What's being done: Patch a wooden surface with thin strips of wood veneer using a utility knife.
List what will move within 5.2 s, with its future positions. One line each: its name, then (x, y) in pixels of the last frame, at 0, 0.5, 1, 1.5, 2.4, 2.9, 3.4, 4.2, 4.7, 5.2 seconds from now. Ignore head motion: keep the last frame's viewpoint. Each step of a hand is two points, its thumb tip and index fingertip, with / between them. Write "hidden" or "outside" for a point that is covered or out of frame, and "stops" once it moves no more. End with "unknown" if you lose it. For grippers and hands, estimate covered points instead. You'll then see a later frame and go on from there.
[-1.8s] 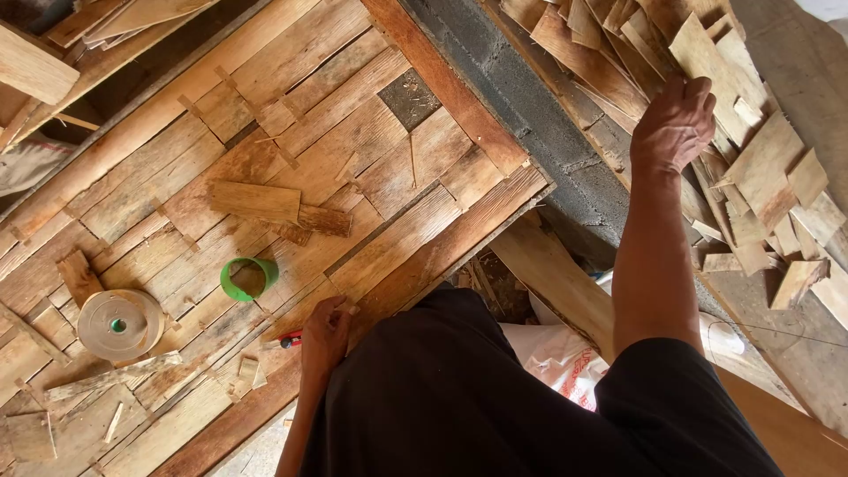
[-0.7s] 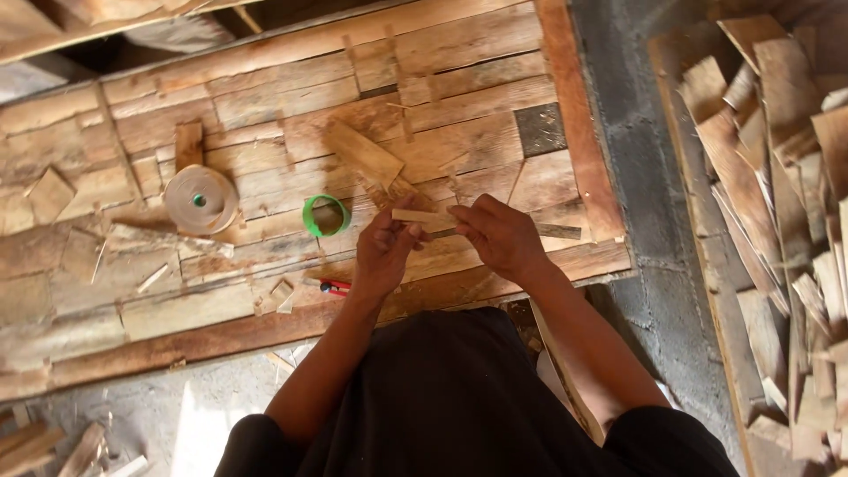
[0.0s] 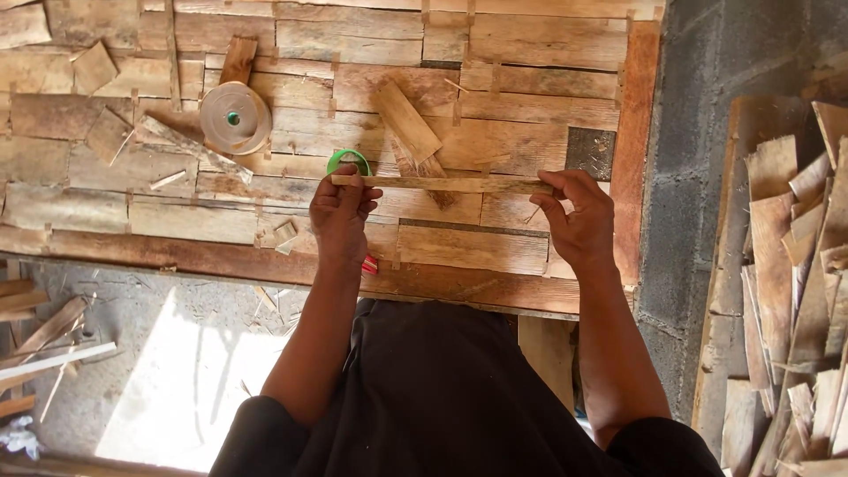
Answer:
long thin veneer strip: (444, 184) (422, 172) (513, 146) (492, 89) (505, 92) (505, 92) (505, 92) (504, 93) (503, 91) (496, 92)
red utility knife: (370, 264) (370, 264) (370, 264) (370, 264) (364, 245) (395, 243) (499, 208) (519, 207) (531, 108) (516, 88)
left hand: (356, 176)/(353, 170) (430, 182)/(435, 182) (451, 163)/(456, 144) (451, 139)/(443, 101) (372, 259)/(381, 247) (407, 262)/(414, 247) (484, 208)/(491, 201) (461, 101)/(467, 90) (479, 129)/(462, 94) (477, 137)/(462, 96)
right hand: (531, 197)/(539, 175) (481, 203)/(487, 196) (456, 159)/(453, 131) (484, 98)/(482, 88) (502, 147)/(503, 129) (421, 233)/(414, 230) (508, 198)/(498, 194) (519, 207)/(519, 206) (526, 120)/(533, 110) (522, 100)/(520, 84)

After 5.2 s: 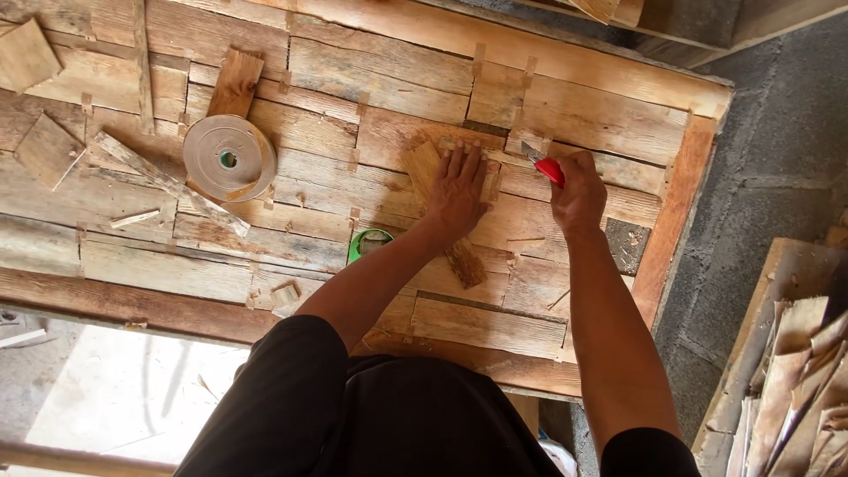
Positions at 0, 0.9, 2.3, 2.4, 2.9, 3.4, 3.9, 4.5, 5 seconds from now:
long thin veneer strip: (525, 163) (537, 151) (539, 152) (541, 153) (545, 156) stops
red utility knife: (550, 170) (561, 162) (559, 157) (561, 157) (507, 171) stops
left hand: (491, 206)/(483, 153) (503, 200)/(498, 143) (505, 202)/(496, 144) (507, 202)/(496, 144) (498, 176)/(495, 143) (490, 174)/(496, 143) stops
right hand: (550, 178)/(553, 161) (573, 160)/(574, 154) (562, 166)/(568, 146) (549, 168)/(568, 149) (503, 191)/(518, 158) (500, 185)/(514, 157) (499, 185)/(511, 149) (503, 199)/(512, 163) (502, 186)/(516, 155)

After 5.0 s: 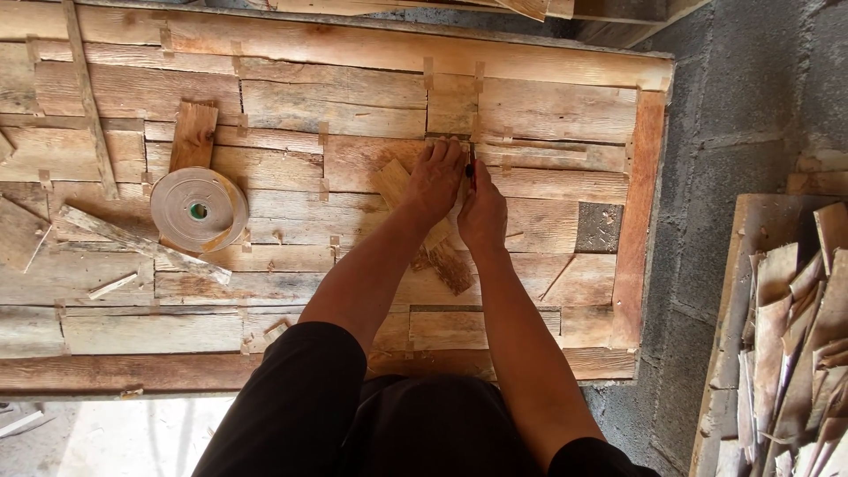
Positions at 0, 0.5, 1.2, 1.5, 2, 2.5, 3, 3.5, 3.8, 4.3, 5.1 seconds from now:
long thin veneer strip: (514, 152) (510, 150) (513, 148) (525, 157) (606, 260) (568, 346) (591, 322) (543, 312) stops
red utility knife: (470, 171) (469, 166) (480, 198) (486, 251) (497, 269) (497, 269) (497, 269) (482, 254) (483, 225) (440, 177) (439, 172)
short veneer patch piece: hidden hidden hidden hidden hidden hidden (453, 198) (451, 160) (429, 169) (426, 162) (432, 164)
left hand: (454, 179)/(459, 147) (453, 178)/(458, 146) (450, 167)/(452, 161) (456, 151)/(463, 146) (487, 209)/(484, 207) (474, 232)/(468, 236) (446, 197)/(457, 199) (441, 181)/(447, 181) (414, 183)/(421, 182) (426, 192)/(425, 176) (425, 190)/(428, 170)
right hand: (473, 189)/(480, 158) (471, 190)/(478, 154) (479, 219)/(496, 186) (489, 263)/(491, 251) (502, 219)/(507, 198) (483, 244)/(487, 247) (518, 235)/(525, 228) (479, 266)/(491, 251) (477, 234)/(494, 222) (449, 199)/(448, 164) (449, 197)/(447, 161)

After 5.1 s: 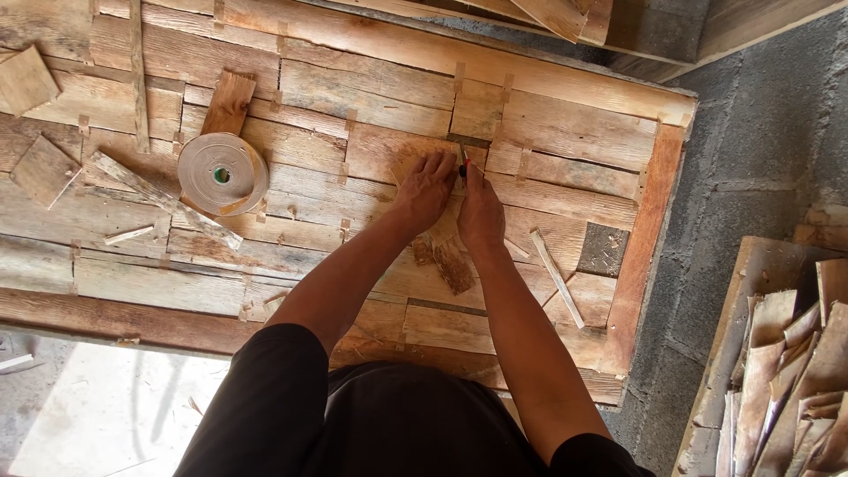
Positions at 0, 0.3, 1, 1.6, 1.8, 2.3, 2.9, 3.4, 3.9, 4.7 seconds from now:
red utility knife: (465, 168) (462, 169) (463, 190) (466, 202) (467, 208) (481, 230) (489, 238) (495, 255) (501, 272) (501, 272)
short veneer patch piece: (458, 162) (456, 160) (456, 165) (458, 168) (459, 166) (455, 170) (459, 186) (465, 213) (466, 199) (456, 161)
left hand: (448, 186)/(454, 168) (445, 191)/(452, 165) (444, 191)/(453, 164) (446, 193)/(454, 166) (446, 192)/(454, 165) (443, 187)/(446, 181) (452, 190)/(462, 170) (467, 212)/(469, 178) (460, 191)/(458, 183) (428, 163)/(442, 147)
right hand: (470, 196)/(473, 160) (471, 199)/(471, 159) (471, 223)/(470, 184) (475, 229)/(472, 196) (472, 238)/(472, 203) (488, 252)/(488, 226) (487, 236)/(491, 226) (473, 217)/(473, 217) (545, 215)/(564, 203) (472, 173)/(471, 162)

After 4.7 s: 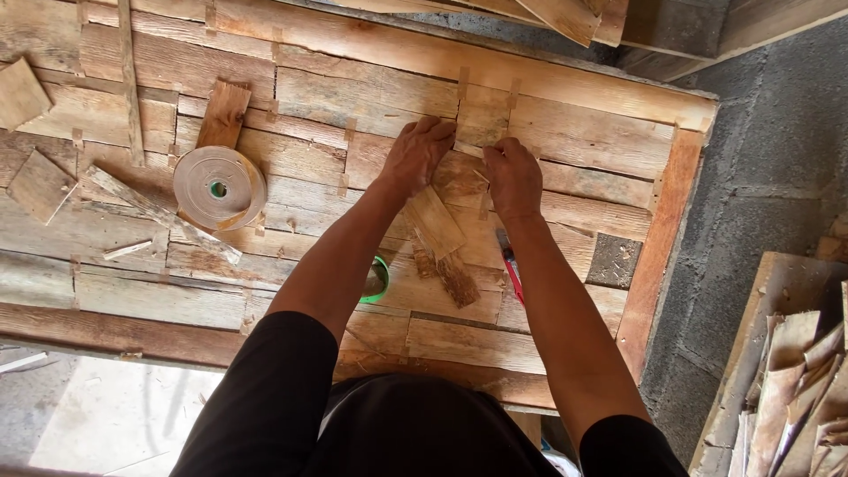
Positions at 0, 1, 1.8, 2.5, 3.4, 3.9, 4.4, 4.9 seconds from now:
left hand: (440, 151)/(454, 134) (438, 153)/(461, 138) (450, 151)/(457, 145) (454, 149)/(460, 143) (450, 142)/(453, 142) (447, 143)/(455, 143) (472, 179)/(479, 146) (475, 182)/(482, 145)
right hand: (486, 163)/(485, 152) (489, 155)/(485, 146) (486, 161)/(484, 144) (480, 162)/(487, 146) (488, 152)/(495, 147) (484, 155)/(493, 149) (497, 146)/(510, 139) (502, 151)/(492, 115)

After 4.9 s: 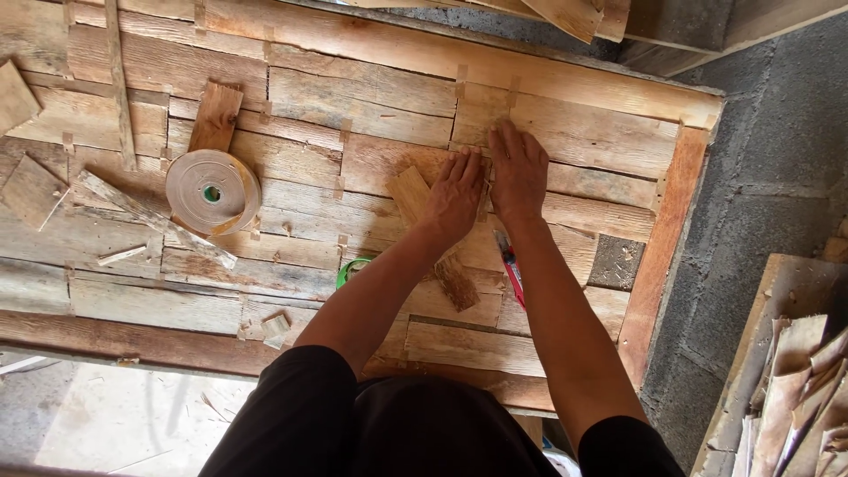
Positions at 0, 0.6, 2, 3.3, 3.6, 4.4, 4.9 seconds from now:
red utility knife: (510, 270) (510, 270) (510, 270) (523, 283) (516, 280) (498, 153) (495, 149)
left hand: (475, 195)/(482, 158) (474, 194)/(482, 157) (511, 185)/(496, 126) (470, 168)/(467, 146) (484, 203)/(475, 164) (492, 201)/(477, 160) (493, 201)/(477, 160)
right hand: (503, 164)/(493, 128) (506, 162)/(486, 117) (519, 299)/(549, 276) (516, 299)/(539, 279) (523, 293)/(527, 278) (523, 163)/(512, 148) (528, 162)/(511, 145)

